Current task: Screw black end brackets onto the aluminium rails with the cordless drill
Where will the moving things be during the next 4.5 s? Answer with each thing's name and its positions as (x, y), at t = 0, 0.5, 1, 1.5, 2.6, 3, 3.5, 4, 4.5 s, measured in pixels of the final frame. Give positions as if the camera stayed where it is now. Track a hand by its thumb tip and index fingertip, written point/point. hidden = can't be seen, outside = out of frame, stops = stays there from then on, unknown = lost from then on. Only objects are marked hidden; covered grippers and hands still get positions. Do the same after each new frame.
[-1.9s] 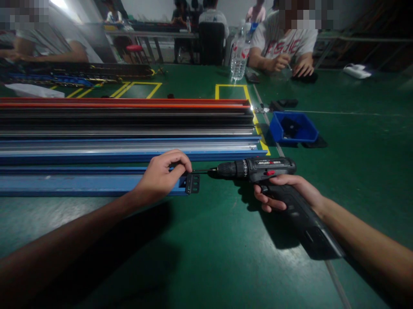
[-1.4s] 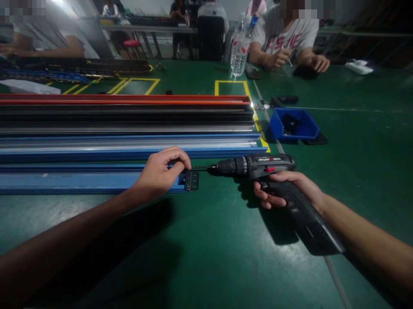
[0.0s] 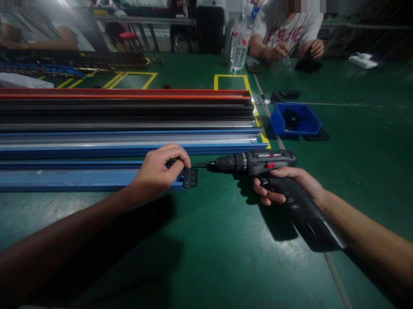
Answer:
blue aluminium rail with black end bracket: (90, 177) (89, 177) (85, 177) (85, 177) (86, 177) (87, 176) (87, 177) (84, 176) (80, 175)
left hand: (184, 159)/(186, 169) (188, 168)/(193, 179) (188, 165)/(192, 176) (189, 166)/(192, 175) (189, 166)/(192, 177) (188, 167)/(193, 178) (193, 180)/(197, 187) (191, 177)/(195, 188) (189, 167)/(190, 178)

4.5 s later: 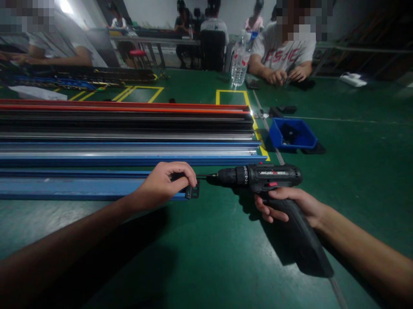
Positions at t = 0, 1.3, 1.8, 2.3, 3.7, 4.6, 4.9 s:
black cordless drill: (281, 197) (279, 198) (284, 203) (292, 206) (294, 198) (387, 270) outside
blue aluminium rail with black end bracket: (90, 185) (9, 188) (9, 188) (9, 188) (26, 185) outside outside
right hand: (269, 193)/(261, 204) (270, 192)/(259, 202) (269, 190)/(258, 200) (268, 191)/(257, 202) (268, 188)/(255, 201) (301, 225)/(277, 217) (360, 273)/(335, 254)

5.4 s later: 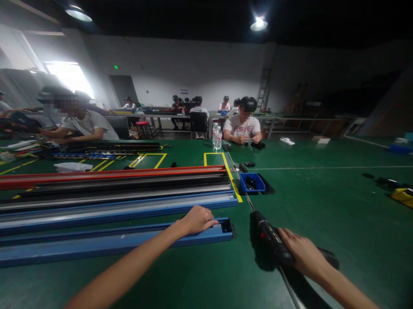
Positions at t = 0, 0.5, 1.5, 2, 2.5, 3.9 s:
black cordless drill: (279, 245) (277, 239) (282, 235) stops
blue aluminium rail with black end bracket: (113, 241) (120, 239) (104, 245) (117, 253) (123, 258) (117, 261)
blue aluminium rail with silver interior: (119, 212) (119, 212) (119, 212) (119, 212) (119, 212) (103, 216)
left hand: (218, 222)/(207, 225) (196, 219)/(197, 219) (115, 233)/(120, 234) (117, 244)/(123, 244) (115, 251)/(120, 251) (107, 220)/(103, 220)
right hand: (285, 248)/(273, 238) (286, 238)/(272, 229) (232, 240)/(227, 213) (236, 245)/(230, 217) (243, 243)/(237, 216) (210, 193)/(210, 179)

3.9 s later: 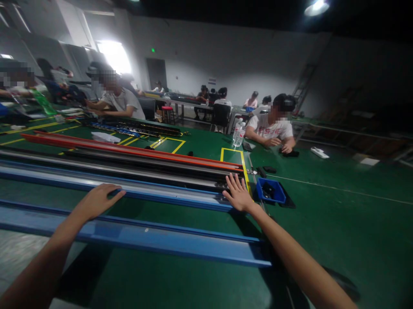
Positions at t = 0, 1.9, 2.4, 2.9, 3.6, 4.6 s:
blue aluminium rail with silver interior: (123, 188) (118, 203) (123, 199) stops
left hand: (125, 192)/(122, 191) (123, 190)/(110, 196) (121, 191)/(109, 191) (134, 182)/(118, 190) (146, 184)/(147, 181) (149, 183)/(149, 180)
right hand: (223, 191)/(226, 176) (223, 189)/(237, 178) (224, 188)/(236, 174) (225, 190)/(236, 176) (227, 192)/(234, 181) (227, 190)/(234, 183)

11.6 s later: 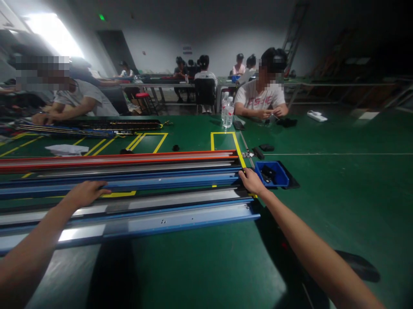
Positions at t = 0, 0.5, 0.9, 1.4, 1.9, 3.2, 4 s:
blue aluminium rail with black end bracket: (132, 182) (116, 185) stops
black aluminium rail with silver interior: (132, 204) (132, 204) (125, 206) (129, 204) (127, 204) (125, 199) (112, 207)
left hand: (110, 189)/(107, 188) (129, 196)/(127, 195) (131, 198)/(128, 197) (128, 198)/(125, 197) (128, 197)/(126, 195) (121, 193)/(124, 190) (96, 199)/(103, 194)
right hand: (236, 175)/(238, 171) (243, 174)/(245, 171) (232, 183)/(235, 183) (233, 186)/(231, 187) (234, 187)/(232, 187) (231, 185)/(231, 178) (244, 184)/(240, 184)

